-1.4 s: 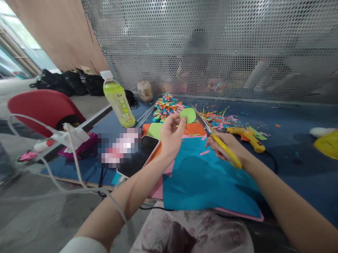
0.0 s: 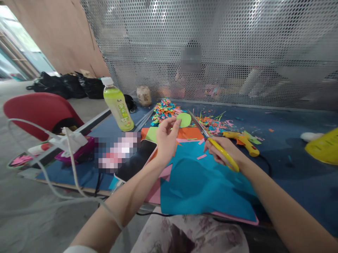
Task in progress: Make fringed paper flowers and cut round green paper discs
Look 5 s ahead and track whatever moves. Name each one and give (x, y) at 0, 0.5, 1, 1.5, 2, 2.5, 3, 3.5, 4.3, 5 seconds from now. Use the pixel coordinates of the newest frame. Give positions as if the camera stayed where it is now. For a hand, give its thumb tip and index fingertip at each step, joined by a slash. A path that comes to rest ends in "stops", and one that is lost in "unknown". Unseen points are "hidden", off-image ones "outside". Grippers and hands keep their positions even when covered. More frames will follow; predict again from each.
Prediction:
left hand: (181, 120)/(179, 120) (183, 121)/(179, 123) (186, 122)/(181, 124) (184, 120)/(178, 123) (188, 124)/(182, 127) (188, 124)/(182, 127) (187, 123)/(181, 126) (185, 121)/(181, 124) stops

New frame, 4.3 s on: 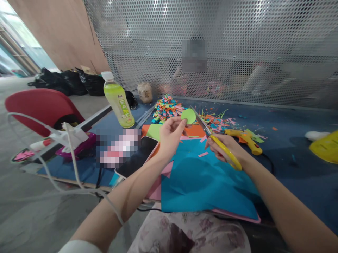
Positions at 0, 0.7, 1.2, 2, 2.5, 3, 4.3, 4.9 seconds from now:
round green paper disc: (189, 117) (189, 117) (187, 117) (187, 117) (189, 118) (192, 126) (187, 121) (187, 121)
left hand: (188, 119)/(185, 120) (187, 119)/(184, 119) (184, 118)/(181, 117) (183, 119)/(182, 115) (183, 120)/(184, 115) (189, 127)/(192, 119) (187, 121)/(180, 119) (187, 120)/(181, 121)
right hand: (203, 141)/(208, 148) (203, 140)/(209, 147) (202, 141)/(209, 148) (203, 141)/(209, 148) (202, 140)/(209, 148) (206, 135)/(214, 143) (200, 143)/(206, 147) (200, 142)/(208, 147)

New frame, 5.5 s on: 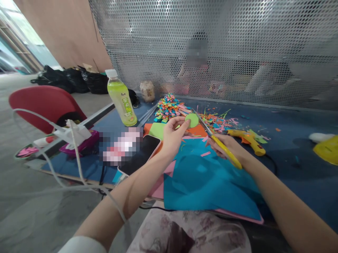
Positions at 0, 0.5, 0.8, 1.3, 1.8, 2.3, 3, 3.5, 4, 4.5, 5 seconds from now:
left hand: (192, 119)/(186, 120) (189, 118)/(185, 119) (188, 118)/(184, 118) (189, 118)/(186, 117) (189, 118)/(187, 117) (197, 121)/(191, 121) (199, 122)/(191, 128) (198, 121)/(188, 129) (195, 119)/(189, 125) (195, 121)/(190, 127) (191, 118)/(189, 124)

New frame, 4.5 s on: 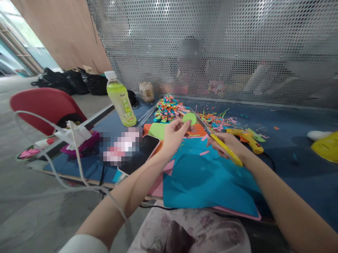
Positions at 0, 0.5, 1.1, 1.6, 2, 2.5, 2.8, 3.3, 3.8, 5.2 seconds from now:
left hand: (193, 121)/(188, 126) (189, 118)/(187, 123) (189, 118)/(187, 126) (187, 117)/(185, 121) (192, 120)/(189, 124) (187, 118)/(185, 119) (189, 119)/(185, 120) (185, 118)/(183, 117) (187, 119)/(185, 117) (192, 121)/(189, 122)

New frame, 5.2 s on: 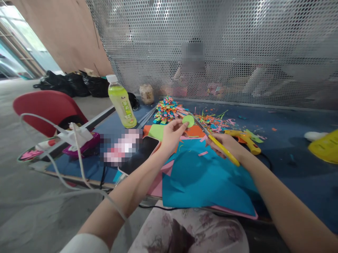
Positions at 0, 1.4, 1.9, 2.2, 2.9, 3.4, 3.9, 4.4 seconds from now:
left hand: (191, 122)/(187, 123) (187, 120)/(183, 121) (188, 121)/(184, 121) (186, 120)/(183, 120) (184, 120)/(183, 119) (185, 118)/(184, 117) (191, 123)/(187, 121) (187, 121)/(183, 119)

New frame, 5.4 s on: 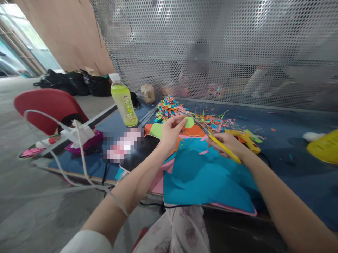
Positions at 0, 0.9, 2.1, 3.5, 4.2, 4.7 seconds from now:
round green paper disc: (189, 122) (203, 138) (207, 134) (210, 132) stops
yellow-handled scissors: (211, 136) (213, 133) (213, 132) (219, 131) stops
left hand: (188, 119)/(186, 116) (202, 137)/(196, 135) (192, 131)/(184, 133) (195, 123)/(193, 122) (193, 129)/(189, 131) (202, 114)/(199, 113)
right hand: (203, 140)/(211, 146) (202, 140)/(209, 134) (206, 133)/(212, 133) (212, 131)/(215, 131) stops

